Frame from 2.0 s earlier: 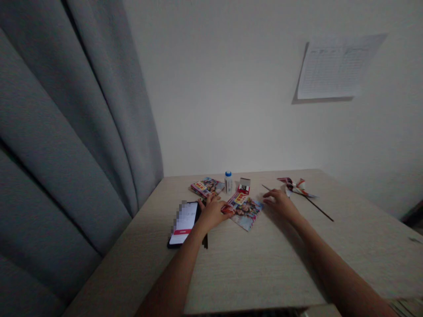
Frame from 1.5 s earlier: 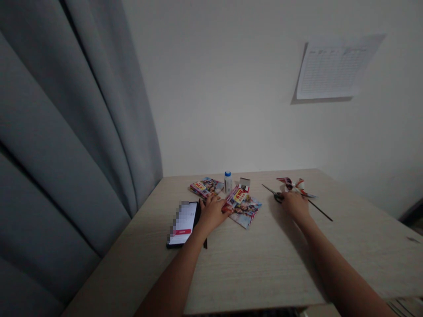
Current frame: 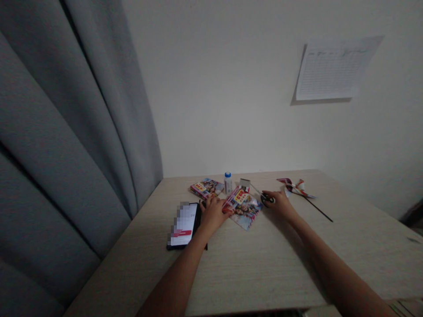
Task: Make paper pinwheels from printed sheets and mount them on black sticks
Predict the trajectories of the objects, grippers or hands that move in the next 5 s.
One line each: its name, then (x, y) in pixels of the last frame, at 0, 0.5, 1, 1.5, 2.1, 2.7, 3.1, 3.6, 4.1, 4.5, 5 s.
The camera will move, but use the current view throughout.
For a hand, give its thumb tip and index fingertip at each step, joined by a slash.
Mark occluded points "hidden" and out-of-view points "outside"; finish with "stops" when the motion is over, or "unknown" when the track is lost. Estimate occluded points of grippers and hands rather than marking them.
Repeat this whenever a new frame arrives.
colorful printed paper square: (243, 207) (243, 208) (246, 204) (248, 197) (247, 197) (236, 190) (233, 187) (227, 183) stops
black-handled scissors: (262, 195) (256, 201) (259, 197) (261, 192) (265, 190) (264, 198) (257, 203) (251, 210) (245, 214) stops
left hand: (231, 211)/(227, 203) (233, 212)/(230, 202) (229, 208)/(221, 199) (234, 204)/(235, 202) (242, 212)/(238, 213) (240, 206)/(235, 209) (237, 203)/(232, 206) (232, 198)/(228, 202) stops
right hand: (266, 201)/(263, 193) (261, 205)/(256, 197) (266, 202)/(259, 193) (267, 199)/(262, 190) (265, 196)/(263, 188) (262, 201)/(261, 200) (255, 207)/(254, 208) (250, 212)/(247, 213) (246, 220)/(242, 221) stops

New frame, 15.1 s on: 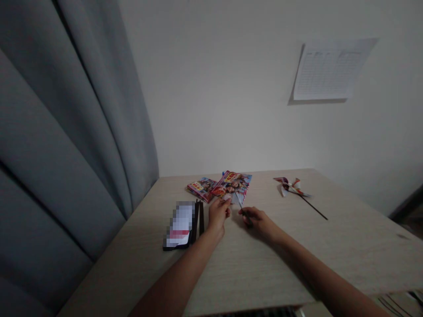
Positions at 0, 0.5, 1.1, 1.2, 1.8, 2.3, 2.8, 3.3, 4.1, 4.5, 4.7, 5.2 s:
colorful printed paper square: (233, 185) (233, 185) (235, 187) (235, 187) (235, 186) (235, 186) (235, 186) (235, 186) (236, 186) (229, 183) (226, 187) (238, 198)
black-handled scissors: (241, 207) (241, 207) (243, 207) (243, 207) (242, 207) (242, 207) (243, 207) (243, 207) (243, 207) (242, 208) (247, 209) (259, 195)
right hand: (243, 217)/(239, 215) (243, 217)/(239, 215) (243, 215)/(238, 213) (242, 215)/(239, 213) (243, 215)/(239, 214) (242, 215)/(239, 213) (242, 214)/(238, 214) (242, 214)/(239, 214) (242, 215)/(239, 214) (243, 218)/(239, 217) (248, 216)/(244, 216) (260, 204)/(258, 194)

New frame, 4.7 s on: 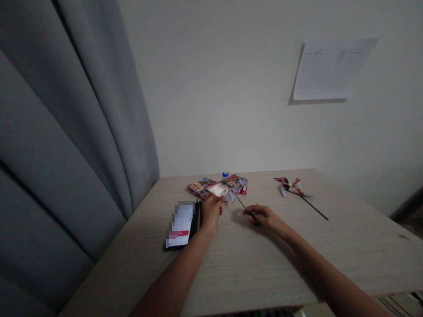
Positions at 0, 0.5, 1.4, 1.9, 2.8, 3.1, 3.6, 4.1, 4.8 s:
colorful printed paper square: (225, 188) (238, 198) (245, 195) (243, 194) (241, 194) (244, 193) (245, 193) (241, 191) (224, 183)
black-handled scissors: (247, 210) (258, 195) (263, 195) (261, 195) (260, 197) (260, 198) (260, 198) (259, 199) (254, 200)
left hand: (227, 195)/(223, 201) (232, 200)/(229, 205) (241, 209)/(237, 209) (246, 212)/(243, 211) (240, 205)/(237, 207) (240, 205)/(238, 207) (243, 208)/(240, 208) (242, 208)/(240, 209) (232, 198)/(228, 202)
right hand: (247, 216)/(244, 216) (259, 204)/(258, 194) (260, 202)/(260, 194) (256, 202)/(258, 196) (253, 203)/(256, 197) (252, 205)/(256, 199) (252, 205)/(256, 199) (251, 205)/(255, 198) (250, 205)/(249, 202)

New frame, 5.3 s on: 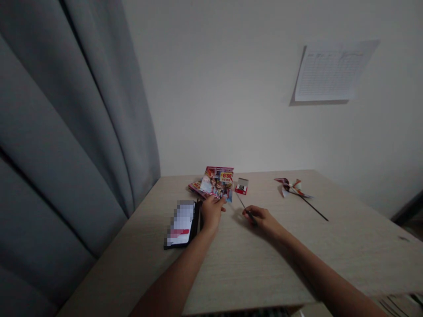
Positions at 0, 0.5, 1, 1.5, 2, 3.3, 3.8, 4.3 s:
right hand: (245, 216)/(244, 219) (243, 222)/(243, 226) (242, 224)/(243, 226) (242, 223)/(244, 228) (242, 223)/(243, 226) stops

